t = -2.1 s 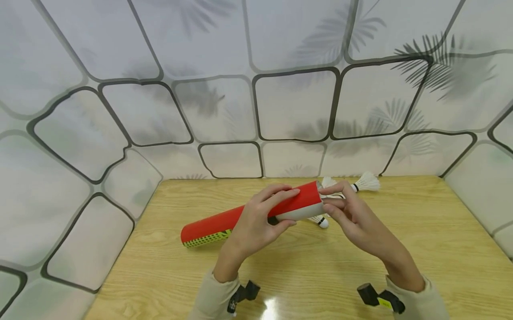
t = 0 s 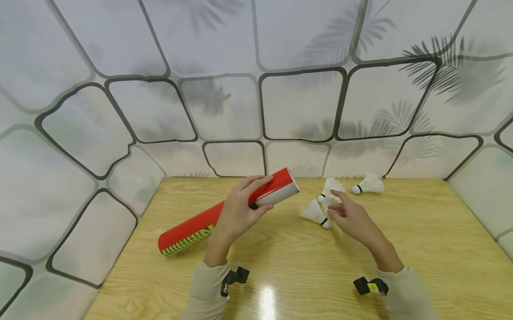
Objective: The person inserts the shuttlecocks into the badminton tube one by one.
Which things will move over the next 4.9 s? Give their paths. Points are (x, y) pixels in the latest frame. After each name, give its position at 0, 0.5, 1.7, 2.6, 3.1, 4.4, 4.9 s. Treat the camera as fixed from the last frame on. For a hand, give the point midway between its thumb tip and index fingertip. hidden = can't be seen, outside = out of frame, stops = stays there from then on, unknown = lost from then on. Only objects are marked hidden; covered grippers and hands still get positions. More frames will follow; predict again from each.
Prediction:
red badminton tube: (229, 213) (229, 213) (231, 214) (235, 215) (238, 215) (246, 217) (249, 217)
white feather shuttlecock: (329, 204) (339, 200) (353, 194) (356, 186) (350, 183) (329, 187) (325, 188)
left hand: (273, 193) (274, 193) (276, 194) (280, 195) (284, 197) (292, 201) (296, 204)
right hand: (328, 200) (337, 198) (361, 191) (364, 182) (361, 182) (339, 189) (331, 192)

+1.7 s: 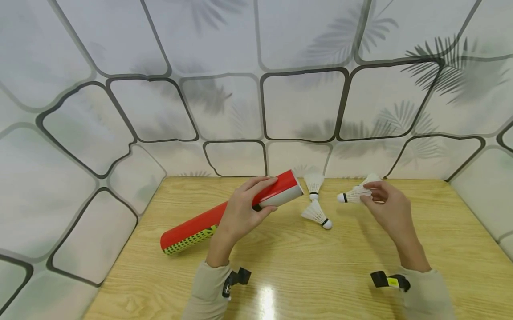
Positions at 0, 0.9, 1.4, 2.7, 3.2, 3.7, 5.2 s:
red badminton tube: (232, 214) (235, 215) (239, 215) (247, 217) (250, 218) hidden (254, 218)
white feather shuttlecock: (354, 195) (357, 186) (352, 184) (331, 188) (326, 189) stops
left hand: (277, 194) (281, 196) (285, 198) (294, 202) (297, 204) unknown
right hand: (362, 192) (366, 183) (362, 183) (341, 190) (332, 193) (329, 195) (325, 199)

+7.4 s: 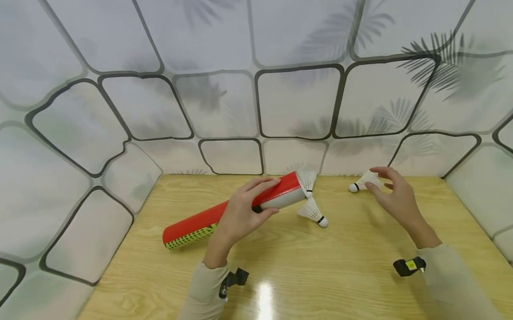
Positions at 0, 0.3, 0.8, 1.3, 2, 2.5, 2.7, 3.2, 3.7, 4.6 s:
red badminton tube: (234, 212) (234, 212) (233, 212) (232, 212) (232, 213) (234, 213) (234, 213) (238, 214) (242, 214) (247, 216)
white feather shuttlecock: (366, 182) (365, 183) (365, 185) (365, 186) (367, 182) (369, 179) (367, 178) (361, 182) (353, 183) (334, 190)
left hand: (279, 196) (280, 196) (278, 195) (278, 195) (278, 196) (279, 196) (279, 196) (282, 198) (286, 199) (291, 203)
right hand: (368, 176) (367, 179) (361, 181) (365, 183) (367, 180) (371, 178) (373, 178) (370, 182) (363, 184) (342, 192)

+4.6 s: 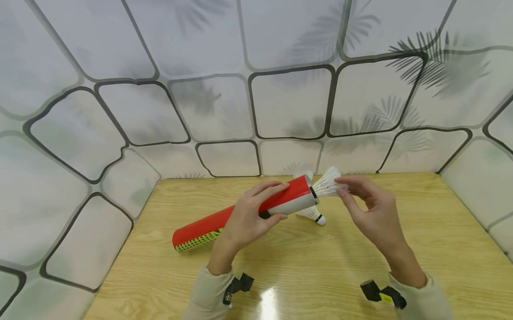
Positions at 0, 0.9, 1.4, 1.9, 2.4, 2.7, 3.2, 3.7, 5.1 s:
red badminton tube: (244, 216) (248, 217) (249, 217) (249, 217) (249, 217) (250, 218) (248, 216) (236, 213) (211, 216)
left hand: (287, 201) (294, 205) (293, 204) (294, 205) (293, 206) (295, 207) (294, 207) (279, 199) (256, 192)
right hand: (337, 189) (323, 196) (321, 197) (320, 199) (319, 199) (320, 198) (319, 202) (320, 197) (315, 211)

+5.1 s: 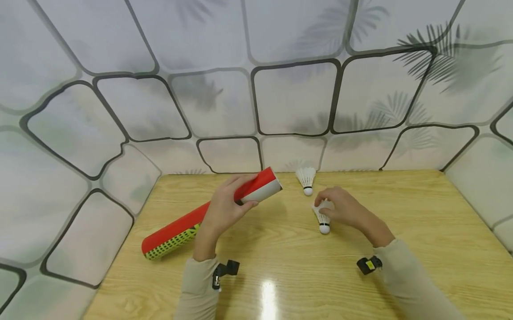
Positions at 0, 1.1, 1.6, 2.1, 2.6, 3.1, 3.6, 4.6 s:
red badminton tube: (212, 214) (217, 214) (221, 213) (229, 212) (237, 215) (243, 215) (245, 216) (247, 216)
white feather shuttlecock: (323, 215) (334, 203) (335, 190) (337, 184) (336, 183) (338, 180) (330, 182) (319, 184)
left hand: (258, 190) (262, 190) (266, 190) (273, 193) (281, 197) (286, 200) (288, 201) (290, 201)
right hand: (318, 209) (328, 202) (333, 192) (336, 187) (337, 188) (339, 185) (333, 188) (324, 190)

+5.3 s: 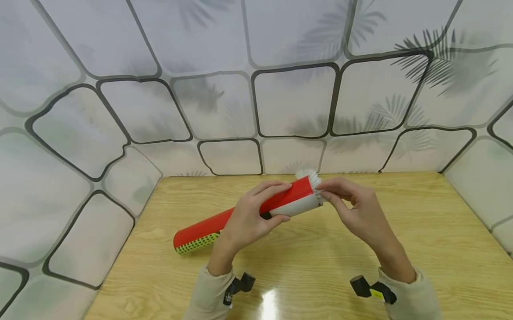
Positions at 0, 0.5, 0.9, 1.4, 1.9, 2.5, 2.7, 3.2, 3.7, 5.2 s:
red badminton tube: (247, 217) (246, 216) (247, 215) (247, 214) (247, 215) (243, 215) (234, 213) (211, 213) (204, 213) (212, 213)
white feather shuttlecock: (305, 173) (305, 173) (305, 173) (305, 173) (305, 173) (305, 173) (305, 173) (305, 173) (305, 173) (301, 193)
left hand: (290, 203) (289, 202) (291, 203) (290, 202) (291, 203) (287, 201) (277, 196) (253, 185) (245, 184) (255, 187)
right hand: (320, 193) (317, 195) (317, 196) (317, 196) (317, 195) (318, 190) (323, 187) (318, 178) (313, 177) (309, 189)

